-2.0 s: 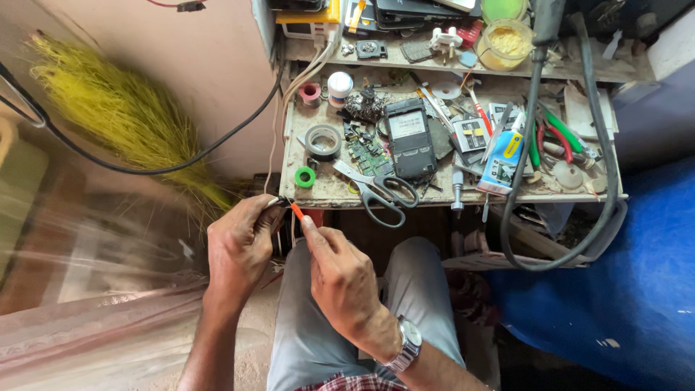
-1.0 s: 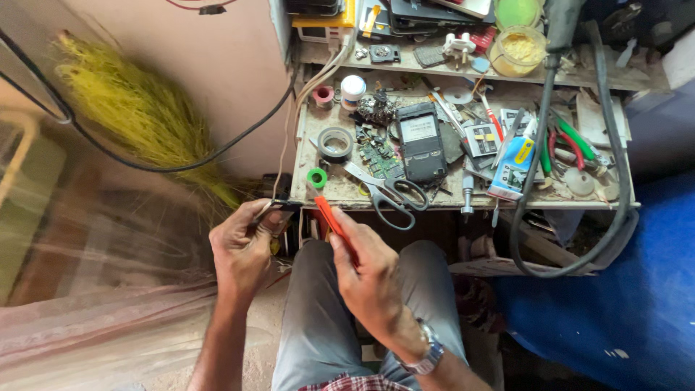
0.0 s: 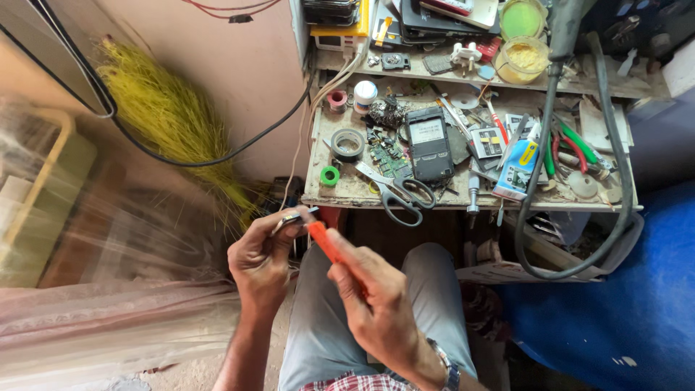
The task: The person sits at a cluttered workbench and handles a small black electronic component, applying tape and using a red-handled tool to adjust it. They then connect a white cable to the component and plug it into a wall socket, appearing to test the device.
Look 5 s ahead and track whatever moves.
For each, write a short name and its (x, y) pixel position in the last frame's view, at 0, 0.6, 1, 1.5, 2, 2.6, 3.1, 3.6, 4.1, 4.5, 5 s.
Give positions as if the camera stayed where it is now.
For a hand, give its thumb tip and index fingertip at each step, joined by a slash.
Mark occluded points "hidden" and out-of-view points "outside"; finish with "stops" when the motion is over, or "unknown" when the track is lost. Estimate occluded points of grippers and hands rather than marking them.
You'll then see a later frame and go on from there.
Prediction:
orange utility knife: (325, 241) (333, 240) (417, 215) (596, 172) (561, 141) (566, 152) stops
phone battery with black tape: (293, 218) (308, 246) (316, 250) (319, 256) (344, 251) (373, 252) (376, 269) (380, 275) (372, 278) (375, 278) (459, 248)
left hand: (294, 224)/(293, 212) (313, 253)/(317, 239) (309, 253)/(311, 235) (311, 256)/(302, 236) (327, 244)/(327, 229) (356, 247)/(354, 238) (371, 293)/(364, 257) (365, 278)/(363, 268) (359, 272)/(362, 265) (371, 278)/(373, 277) (415, 338)/(410, 306)
right hand: (333, 267)/(333, 227) (322, 246)/(322, 225) (390, 231)/(394, 211) (587, 181)/(603, 167) (562, 159)/(568, 150) (391, 270)/(387, 242) (397, 275)/(389, 262) (388, 284)/(386, 274) (387, 283)/(383, 286) (383, 288)/(383, 288) (475, 263)/(473, 242)

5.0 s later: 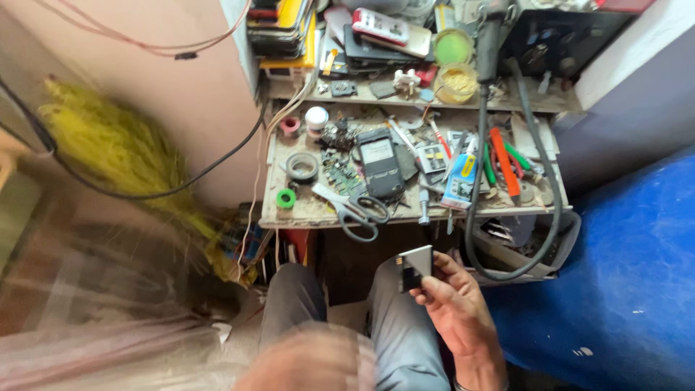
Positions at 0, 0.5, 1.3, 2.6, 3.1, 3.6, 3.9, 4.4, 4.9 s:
phone battery with black tape: (414, 267) (446, 254) (459, 255) (410, 303) (406, 309) (402, 320) (402, 317) (397, 320) (420, 299)
black smartphone with open back: (380, 164) (380, 164) (372, 167) (376, 286) (371, 288) (358, 298) (357, 305) (360, 301) (344, 312)
left hand: (362, 361)/(354, 330) (344, 227)/(334, 206) (385, 159)/(342, 145) (385, 294)/(383, 286) (375, 306)/(379, 293) (362, 306)/(359, 301) (367, 315)/(366, 307) (365, 322)/(365, 311) (352, 308)/(352, 295)
right hand: (429, 279)/(425, 259) (462, 266)/(448, 256) (473, 264)/(457, 260) (429, 299)/(415, 290) (423, 304)/(412, 296) (415, 309)/(402, 305) (415, 306)/(401, 304) (411, 307)/(400, 304) (435, 295)/(421, 287)

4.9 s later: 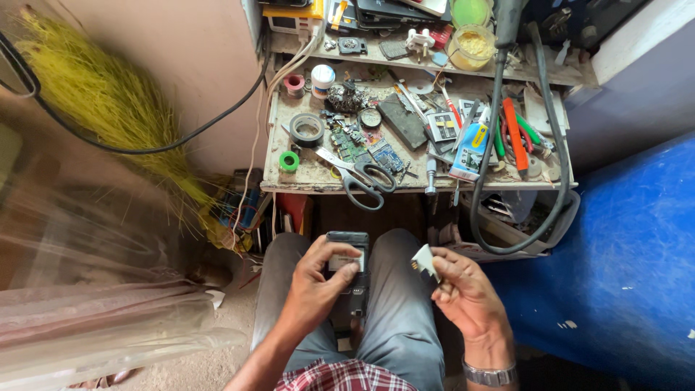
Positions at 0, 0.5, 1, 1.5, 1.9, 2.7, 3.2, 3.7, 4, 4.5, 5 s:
phone battery with black tape: (425, 263) (366, 281) (346, 286) (345, 291) (345, 292) (345, 294) (352, 287) (346, 290) (348, 291) (349, 293) (347, 304)
black smartphone with open back: (349, 269) (347, 283) (342, 288) (341, 290) (342, 295) (341, 298) (349, 296) (345, 301) (348, 302) (346, 303) (343, 308)
left hand: (358, 266)/(359, 253) (341, 271)/(350, 234) (337, 293)/(347, 237) (334, 294)/(338, 245) (335, 299)/(342, 258) (325, 292)/(323, 248) (344, 314)/(330, 250) (335, 311)/(325, 259) (336, 306)/(326, 261) (333, 302)/(322, 258) (327, 291)/(337, 285)
right hand: (441, 260)/(426, 251) (383, 300)/(383, 284) (353, 314)/(345, 303) (355, 321)/(348, 309) (353, 320)/(347, 306) (353, 316)/(360, 288) (363, 305)/(361, 291) (377, 294)/(359, 300) (364, 307)/(356, 297) (364, 309)/(355, 300) (359, 321)/(353, 310)

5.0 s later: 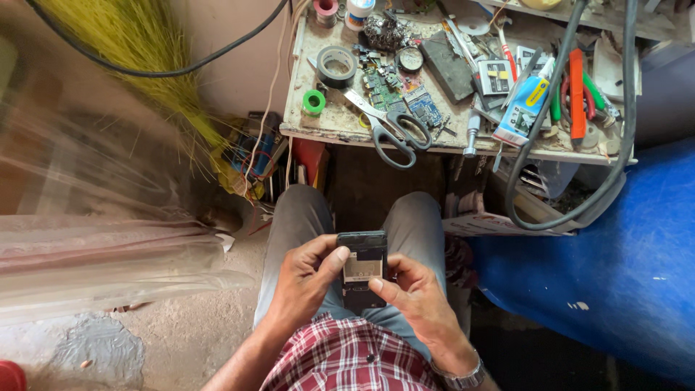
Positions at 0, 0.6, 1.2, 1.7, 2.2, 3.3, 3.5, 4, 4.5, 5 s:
phone battery with black tape: (364, 265) (354, 263) (342, 258) (344, 252) (433, 234) (497, 200) (487, 210) (481, 226) (473, 227) (457, 229)
black smartphone with open back: (364, 269) (353, 274) (341, 271) (340, 265) (345, 244) (404, 100) stops
left hand: (345, 251)/(355, 244) (326, 236)/(354, 213) (321, 230)/(346, 218) (319, 226)/(344, 217) (344, 210)/(349, 180) (480, 214)/(482, 190) (460, 216)/(471, 198) (448, 228)/(458, 215) (438, 233)/(448, 219) (438, 237)/(440, 216)
right hand: (374, 283)/(369, 271) (371, 280)/(358, 271) (354, 281)/(348, 254) (359, 279)/(349, 250) (435, 249)/(439, 236) (481, 215)/(476, 201) (471, 223)/(469, 209) (466, 234)/(461, 219) (457, 233)/(453, 219) (449, 236)/(440, 221)

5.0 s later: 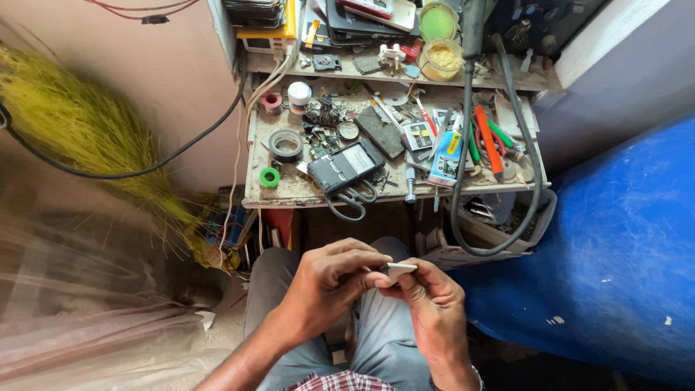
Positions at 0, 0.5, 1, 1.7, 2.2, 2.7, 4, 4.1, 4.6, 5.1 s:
phone battery with black tape: (399, 269) (396, 274) (388, 276) (385, 282) (385, 285) (413, 195) (371, 166) stops
thin black cable with plug: hidden hidden hidden hidden hidden hidden (37, 133) (42, 138) outside outside
left hand: (385, 279)/(385, 260) (382, 276)/(379, 263) (351, 260)/(365, 265) (362, 278)/(367, 277) (363, 284)/(364, 279) (297, 253)/(300, 237) unknown
right hand: (405, 276)/(396, 263) (406, 281)/(397, 266) (408, 275)/(393, 267) (398, 286)/(391, 273) (396, 292)/(390, 280) (419, 206)/(423, 196) unknown

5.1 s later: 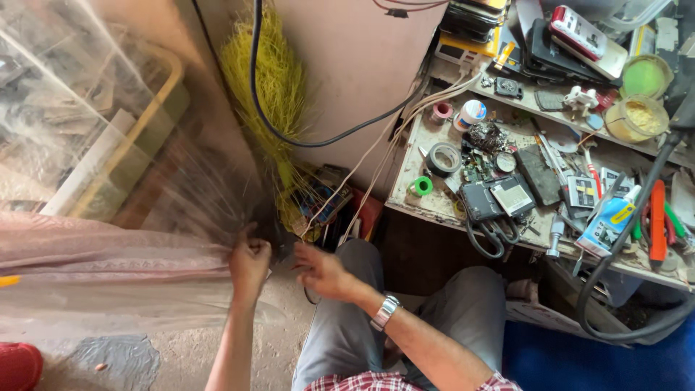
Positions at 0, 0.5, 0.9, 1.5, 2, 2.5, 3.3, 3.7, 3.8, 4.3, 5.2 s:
white cable with plug: (353, 172) (333, 207) (302, 218) (224, 217) (255, 264) (354, 390) (408, 305) (229, 172) (221, 162) (209, 153) (148, 209)
left hand: (271, 245)/(257, 225) (296, 253)/(290, 239) (286, 280)/(293, 276) (175, 175)/(200, 167) (227, 185)/(216, 184) outside outside outside outside outside outside
right hand: (303, 273)/(297, 241) (312, 224)/(306, 214) (300, 239)/(294, 241) (385, 370)/(382, 371) (442, 365)/(440, 354) unknown

